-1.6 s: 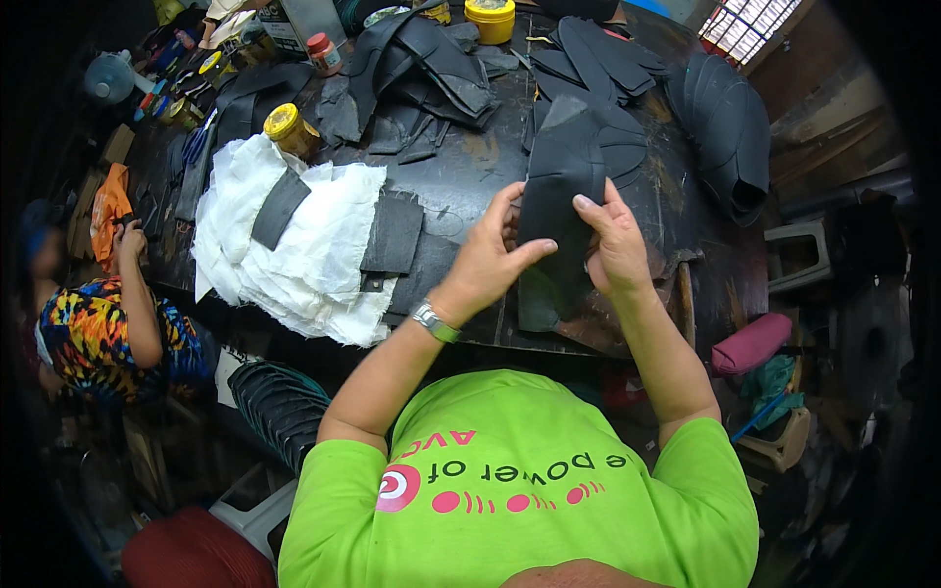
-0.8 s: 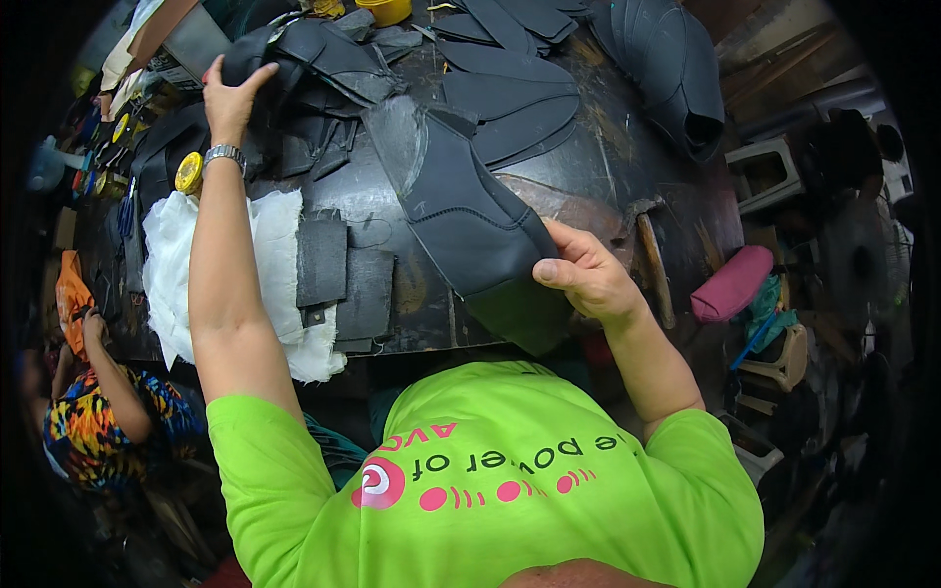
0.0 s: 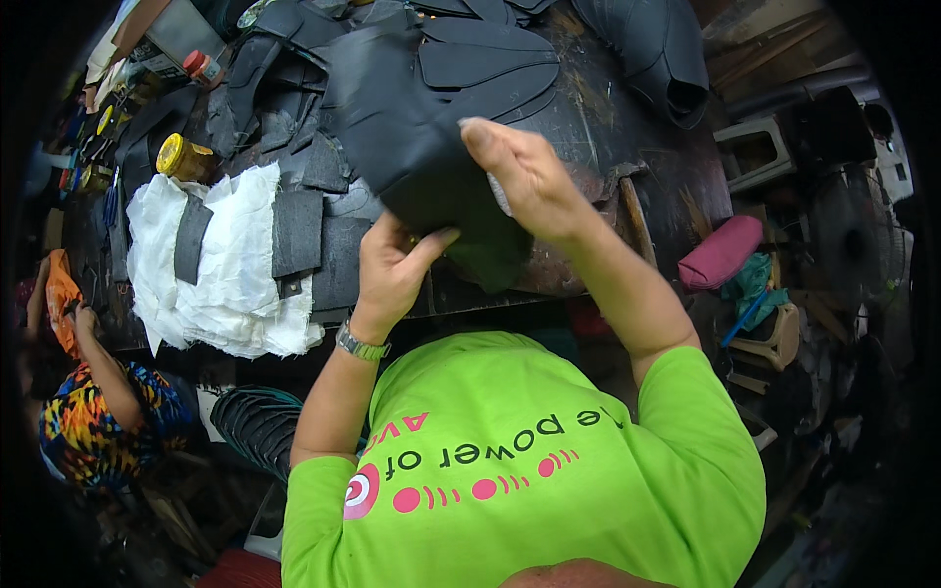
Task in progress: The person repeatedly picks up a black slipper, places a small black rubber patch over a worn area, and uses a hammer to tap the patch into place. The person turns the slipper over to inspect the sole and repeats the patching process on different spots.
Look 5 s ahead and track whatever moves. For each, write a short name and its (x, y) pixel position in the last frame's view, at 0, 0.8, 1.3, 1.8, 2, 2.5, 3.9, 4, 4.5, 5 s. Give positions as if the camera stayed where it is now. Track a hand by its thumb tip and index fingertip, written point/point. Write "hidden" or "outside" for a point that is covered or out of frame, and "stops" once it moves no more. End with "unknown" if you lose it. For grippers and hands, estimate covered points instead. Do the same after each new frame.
black leather shoe heel piece: (419, 154) (410, 154) (453, 153) (453, 153) (453, 153) (462, 163) (461, 169) (462, 171) (464, 165) (464, 163)
black shoe toe piece with teal lining: hidden hidden (615, 134) (567, 313) (563, 307) (545, 302) (546, 305) (545, 303) (549, 294) (553, 298)
left hand: (442, 234)/(433, 185) (452, 245)/(426, 185) (474, 243)/(478, 202) (494, 285)/(486, 232) (503, 290)/(488, 239) (500, 273)/(481, 250) (498, 257)/(481, 245) (499, 256)/(482, 243) (501, 255)/(486, 243) (501, 254)/(489, 240)
right hand: (463, 130)/(448, 134) outside (684, 115)/(679, 97) (560, 255)/(539, 231) (546, 254)/(532, 232) (538, 255)/(533, 230) (529, 243)/(532, 212) (535, 241)/(545, 207) (535, 217)/(536, 205) (530, 206)/(537, 189)

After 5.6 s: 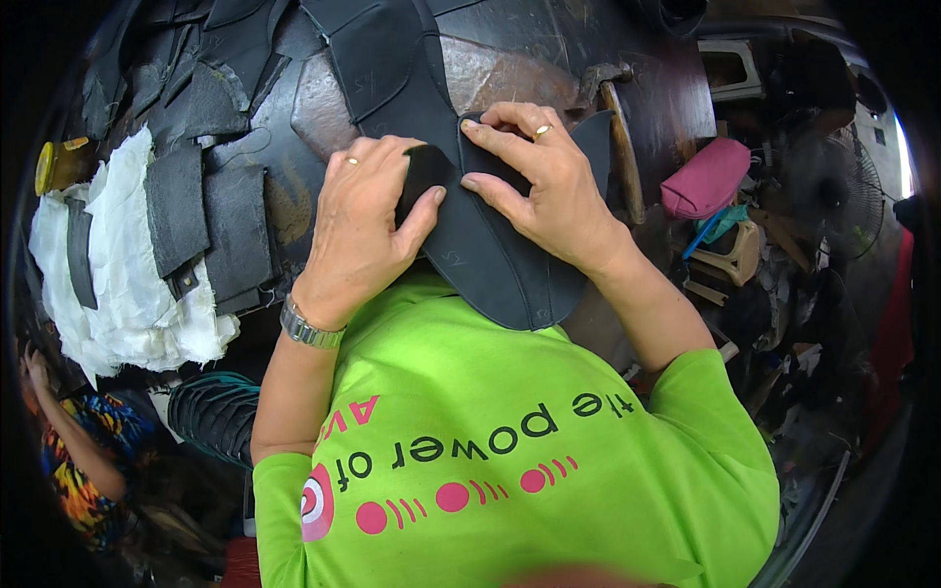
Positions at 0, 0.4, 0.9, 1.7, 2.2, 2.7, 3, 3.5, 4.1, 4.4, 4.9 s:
black leather shoe heel piece: (382, 66) (388, 64) (383, 64) (406, 64) (432, 68) (436, 73) (445, 71) (433, 71) (428, 67) (403, 72) (403, 69)
left hand: (434, 194)/(424, 159) (414, 199)/(392, 172) (402, 171)/(375, 166) (409, 171)/(392, 167) (427, 178)/(401, 172) (425, 187)/(400, 184) (420, 198)/(398, 189) (408, 200)/(384, 193) (396, 185)/(385, 178) (392, 166)/(384, 158) (401, 152)/(369, 151)
right hand: (481, 181)/(475, 132) (470, 177)/(482, 136) (467, 185)/(465, 155) (463, 172)/(475, 134) (488, 178)/(509, 156) (462, 203)/(483, 178) (462, 204)/(496, 184) (456, 206)/(492, 190) (456, 207)/(475, 190) (443, 202)/(465, 181) (489, 154)/(482, 117)

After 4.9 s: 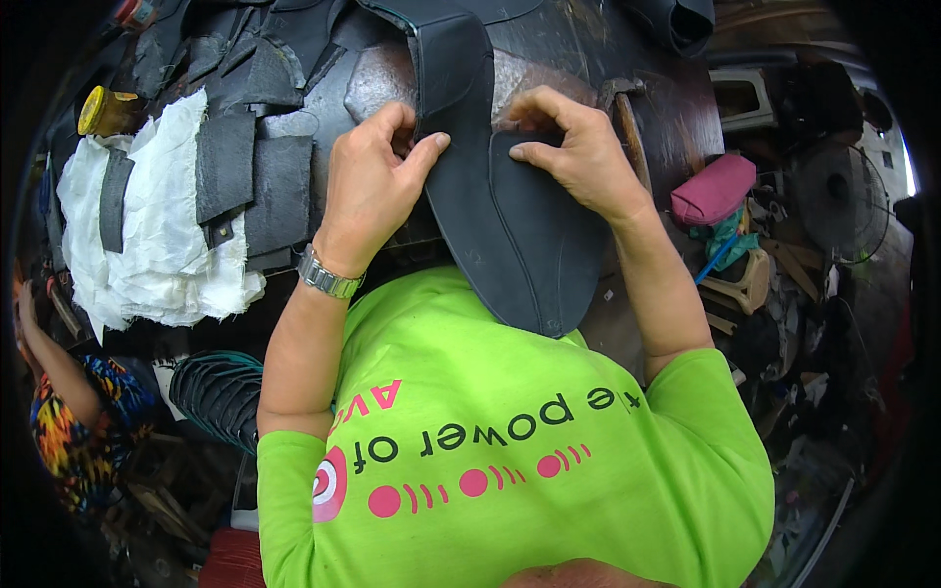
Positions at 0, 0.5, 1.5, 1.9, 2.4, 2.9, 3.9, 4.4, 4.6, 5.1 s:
black leather shoe heel piece: (448, 66) (459, 61) (457, 64) (457, 70) (459, 68) (446, 54) (448, 65) (452, 64) (451, 68) (456, 27)
black shoe toe piece with teal lining: (526, 243) (528, 231) (510, 240) (516, 240) (505, 244) (518, 235) (520, 235) (513, 241) (519, 235) (534, 235)
claw hammer with wooden handle: (628, 121) (631, 117) (537, 167) (573, 167) (516, 147) (554, 100) (621, 146) (550, 193) (646, 166) (622, 82)
left hand: (439, 141)/(410, 138) (445, 128)/(414, 127) (440, 120)/(407, 113) (440, 120)/(407, 115) (438, 122)/(408, 117) (419, 79)/(400, 68) (418, 79)/(395, 70) (416, 78)/(394, 67) (417, 77)/(395, 64) (484, 112)/(477, 55)
right hand: (516, 151)/(512, 117) (640, 140)/(638, 106) (561, 189)/(555, 151) (567, 207)/(563, 170) (533, 186)/(529, 137) (516, 153)/(509, 127) (606, 203)/(588, 157) (566, 225)/(562, 173) (592, 202)/(579, 173) (618, 100)/(626, 81)

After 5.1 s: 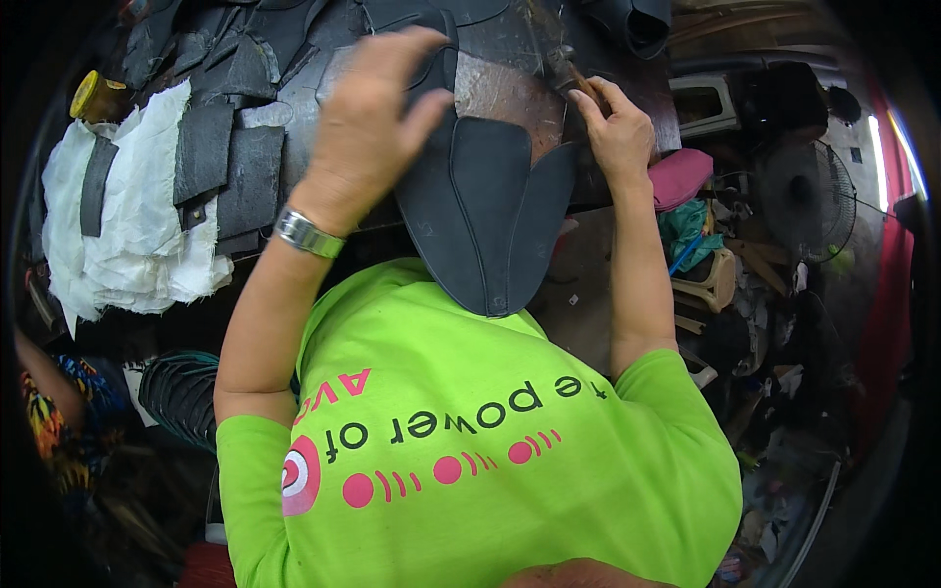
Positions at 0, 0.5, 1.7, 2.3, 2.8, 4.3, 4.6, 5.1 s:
black leather shoe heel piece: (419, 26) (408, 50) (381, 77) (386, 56) (399, 66) (405, 85) (393, 89) (395, 86)
black shoe toe piece with teal lining: (488, 218) (528, 252) (414, 245) (457, 202) (456, 215) (472, 235) (453, 239) (454, 231)
claw hammer with wooden handle: (578, 81) hidden (585, 99) stops
left hand: (442, 104)/(436, 51) (552, 184)/(501, 150) (379, 52)/(394, 72) (420, 83)/(412, 101) (434, 105)/(435, 113) (442, 175)/(437, 124) (432, 179)/(421, 137) (426, 176)/(420, 146)
right hand: (572, 96)/(581, 79) (557, 1)/(526, 18) (447, 149)/(486, 65) (463, 185)/(448, 159) (463, 191)/(459, 145) (481, 163)/(509, 131) (472, 184)/(487, 165) (453, 156)/(485, 153)

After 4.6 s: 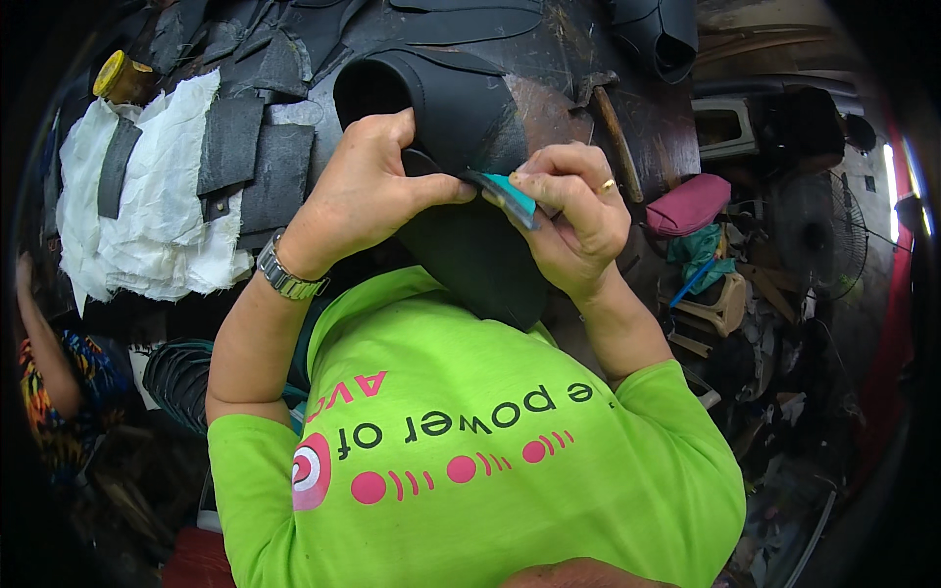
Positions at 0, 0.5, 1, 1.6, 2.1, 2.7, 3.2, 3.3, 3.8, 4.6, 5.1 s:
black leather shoe heel piece: (429, 100) (431, 97) (425, 102) (433, 99) (433, 99) (418, 103) (414, 103) (413, 109) (414, 112) (413, 112) (420, 119)
left hand: (462, 192)/(453, 149) (456, 188)/(451, 158) (447, 197)/(450, 164) (455, 184)/(453, 144) (464, 191)/(447, 128) (441, 217)/(385, 196) (432, 214)/(405, 195) (431, 216)/(404, 200) (433, 219)/(396, 195) (410, 199)/(388, 200) (411, 195)/(388, 197)
right hand: (500, 199)/(517, 183) (483, 171)/(515, 170) (503, 146)/(505, 170) (490, 112)/(485, 105) (470, 137)/(444, 129) (450, 171)/(440, 159) (452, 173)/(439, 161) (449, 189)/(438, 170) (448, 206)/(440, 186) (448, 207)/(442, 179) (451, 214)/(435, 176)

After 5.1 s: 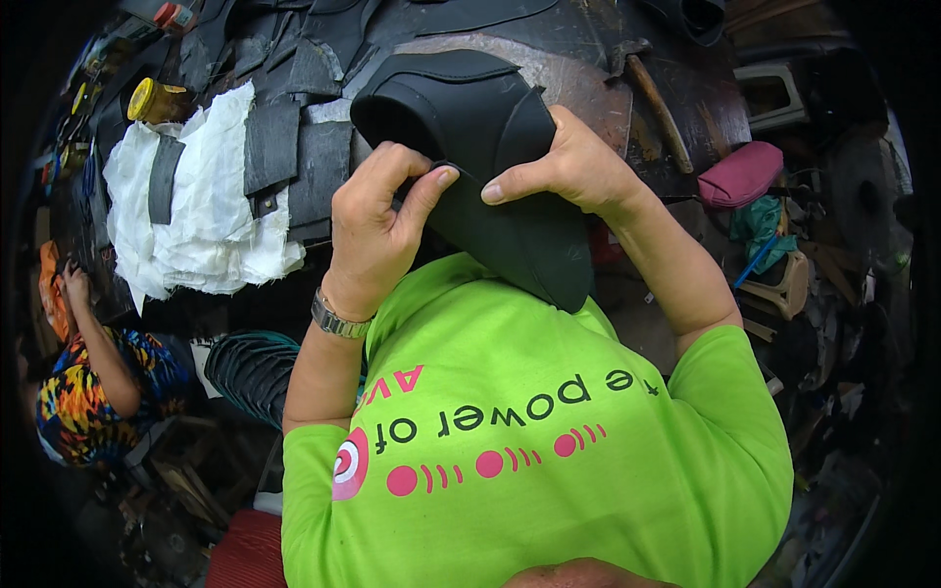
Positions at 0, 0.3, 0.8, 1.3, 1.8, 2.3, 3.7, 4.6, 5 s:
black leather shoe heel piece: (448, 103) (448, 99) (453, 95) (449, 98) (434, 75) (430, 154) (423, 154) (424, 147) (435, 140)
black shoe toe piece with teal lining: (526, 235) (524, 233) (528, 233) (526, 234) (536, 206) (513, 63) (498, 86) (539, 70) (551, 62)
claw hammer with wooden handle: (650, 93) (650, 93) (650, 93) (650, 93) (650, 93) (650, 93) (572, 83) (532, 121) (582, 93)
left hand: (449, 177)/(426, 181) (451, 173)/(431, 166) (460, 178)/(437, 172) (457, 175)/(433, 185) (442, 200)/(431, 176) (449, 173)/(470, 138) (365, 137)/(383, 105) (378, 105)/(408, 87) (393, 96)/(420, 81)
right hand: (490, 193)/(473, 157) (489, 188)/(473, 151) (492, 191)/(473, 151) (495, 194)/(471, 147) (523, 192)/(491, 132) (541, 151)/(501, 125) (574, 133)/(560, 76) (540, 164)/(534, 124) (587, 137)/(586, 108)

